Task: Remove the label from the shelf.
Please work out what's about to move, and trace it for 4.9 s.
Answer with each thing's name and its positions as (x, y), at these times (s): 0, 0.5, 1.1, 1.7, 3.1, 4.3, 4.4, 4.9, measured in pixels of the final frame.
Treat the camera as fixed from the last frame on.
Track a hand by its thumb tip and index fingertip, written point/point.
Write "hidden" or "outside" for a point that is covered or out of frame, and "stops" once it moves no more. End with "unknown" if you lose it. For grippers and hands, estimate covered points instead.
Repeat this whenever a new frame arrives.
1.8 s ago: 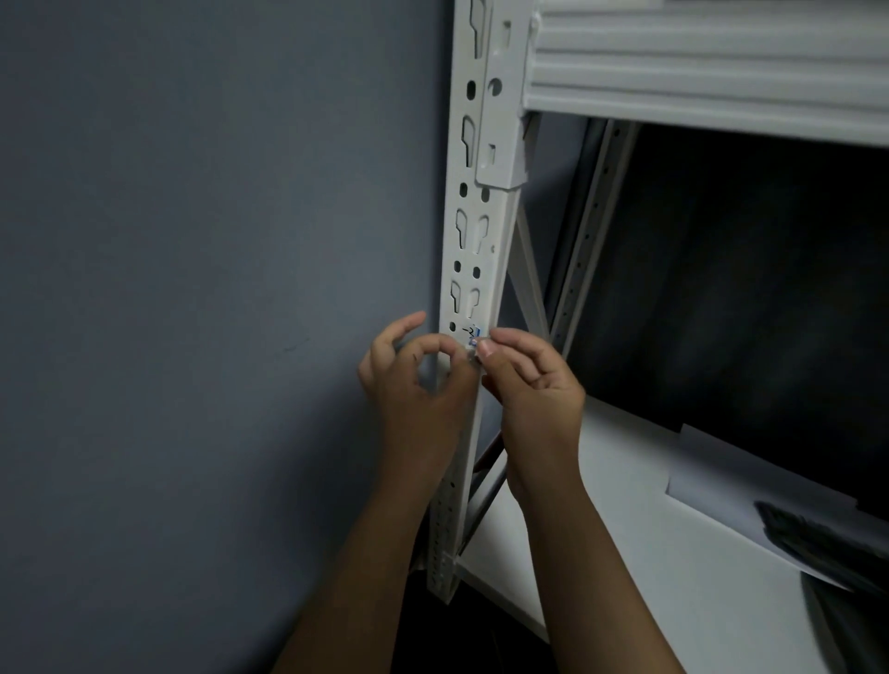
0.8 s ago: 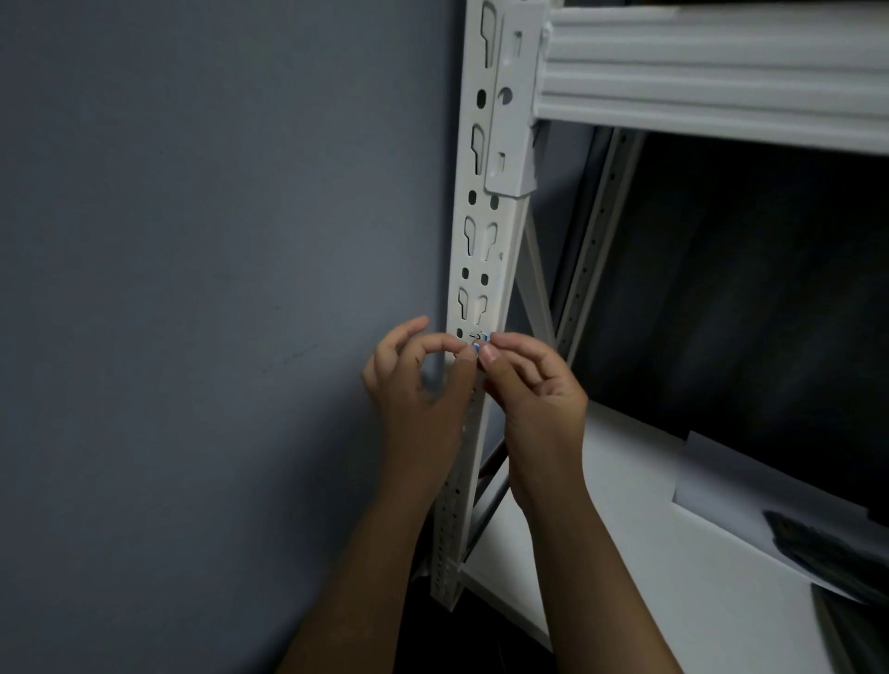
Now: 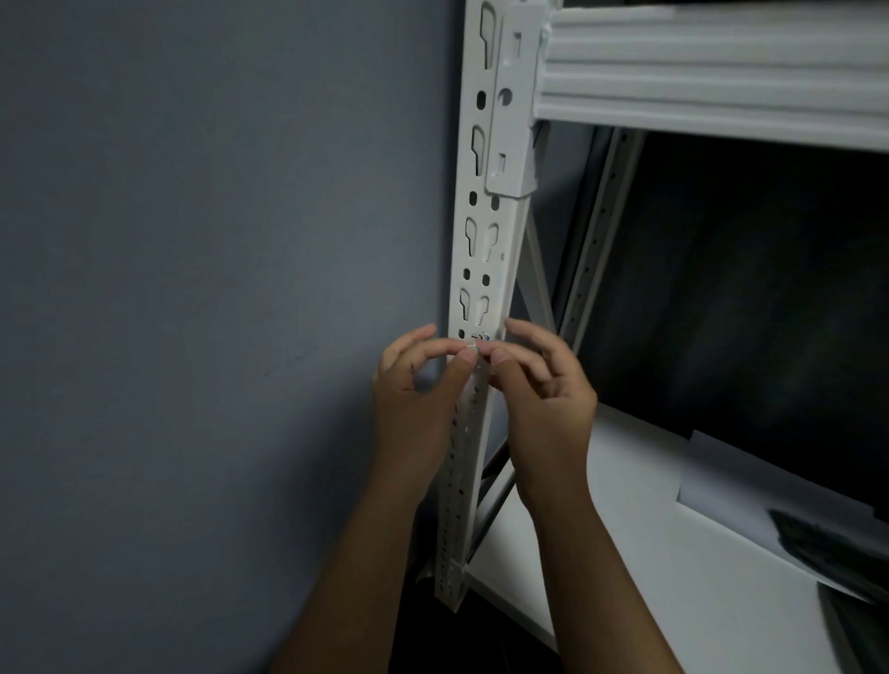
left hand: (472, 349)/(475, 348) (470, 356)/(473, 350) (476, 359)/(486, 352) (479, 350)/(462, 361) (474, 346)/(472, 342) (479, 348)/(475, 345) (479, 348)/(478, 347) (480, 347)/(475, 353)
right hand: (496, 351)/(506, 322) (485, 359)/(500, 327) (490, 363)/(484, 346) (503, 366)/(511, 345) (504, 343)/(509, 334) stops

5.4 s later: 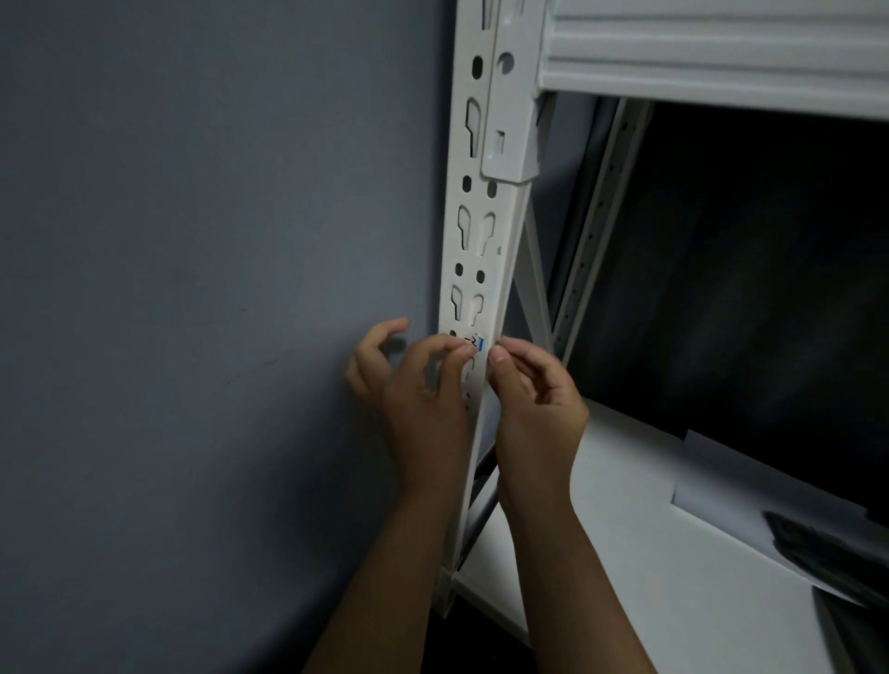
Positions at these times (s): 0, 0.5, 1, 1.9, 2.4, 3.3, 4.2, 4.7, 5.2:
left hand: (466, 351)/(465, 357) (477, 348)/(477, 342) (469, 348)/(464, 357) (465, 347)/(465, 357) (464, 355)/(465, 359) (468, 351)/(464, 350) (436, 339)/(438, 343) (464, 346)/(466, 355) (458, 342)/(470, 340)

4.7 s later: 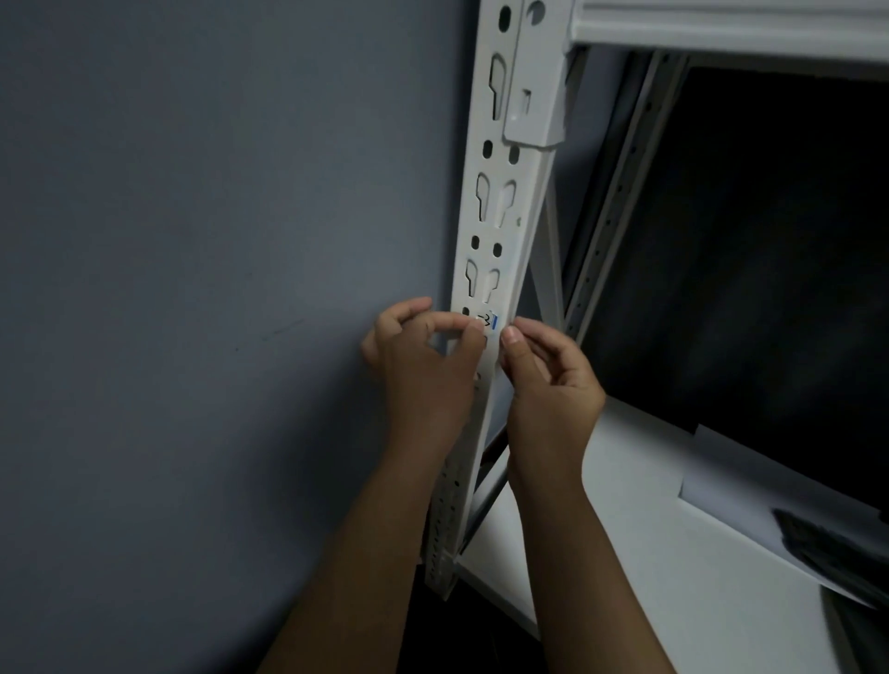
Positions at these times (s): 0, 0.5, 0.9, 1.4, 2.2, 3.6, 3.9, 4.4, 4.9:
left hand: (477, 323)/(480, 332) (471, 320)/(484, 318) (464, 303)/(469, 317) (475, 312)/(475, 310) (482, 325)/(474, 331) (467, 317)/(468, 316) (465, 320)/(462, 324) (479, 313)/(479, 318) (469, 319)/(468, 324)

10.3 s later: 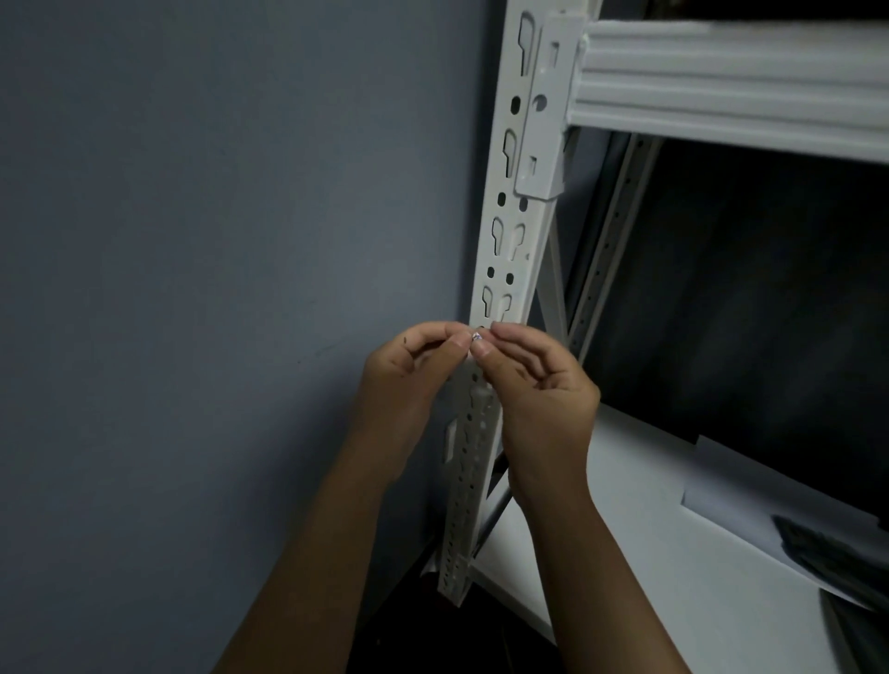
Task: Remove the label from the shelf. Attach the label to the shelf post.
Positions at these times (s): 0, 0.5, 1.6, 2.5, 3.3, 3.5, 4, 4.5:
tiny scrap of label paper: (475, 336) (482, 343) (471, 337) (648, 178) hidden hidden hidden hidden
left hand: (462, 337)/(477, 334) (472, 348)/(484, 348) (464, 341)/(470, 334) (618, 187)/(681, 173) unknown
right hand: (475, 347)/(491, 327) (492, 347)/(490, 340) (476, 345)/(502, 320) (671, 251)/(705, 175) unknown

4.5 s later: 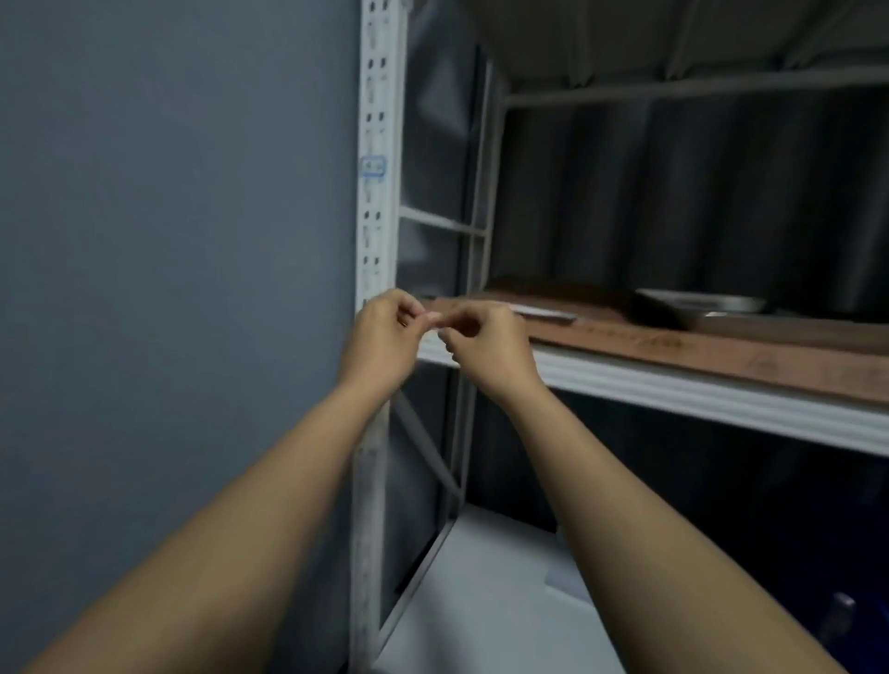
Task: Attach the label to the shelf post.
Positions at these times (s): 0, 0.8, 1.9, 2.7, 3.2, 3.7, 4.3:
left hand: (437, 310)/(425, 319) (352, 459)/(352, 450) (360, 455)/(356, 451) (357, 452)/(355, 448) (361, 451)/(361, 452) (368, 455)/(363, 449) (361, 451)/(358, 451)
right hand: (444, 330)/(436, 326) (371, 457)/(381, 448) stops

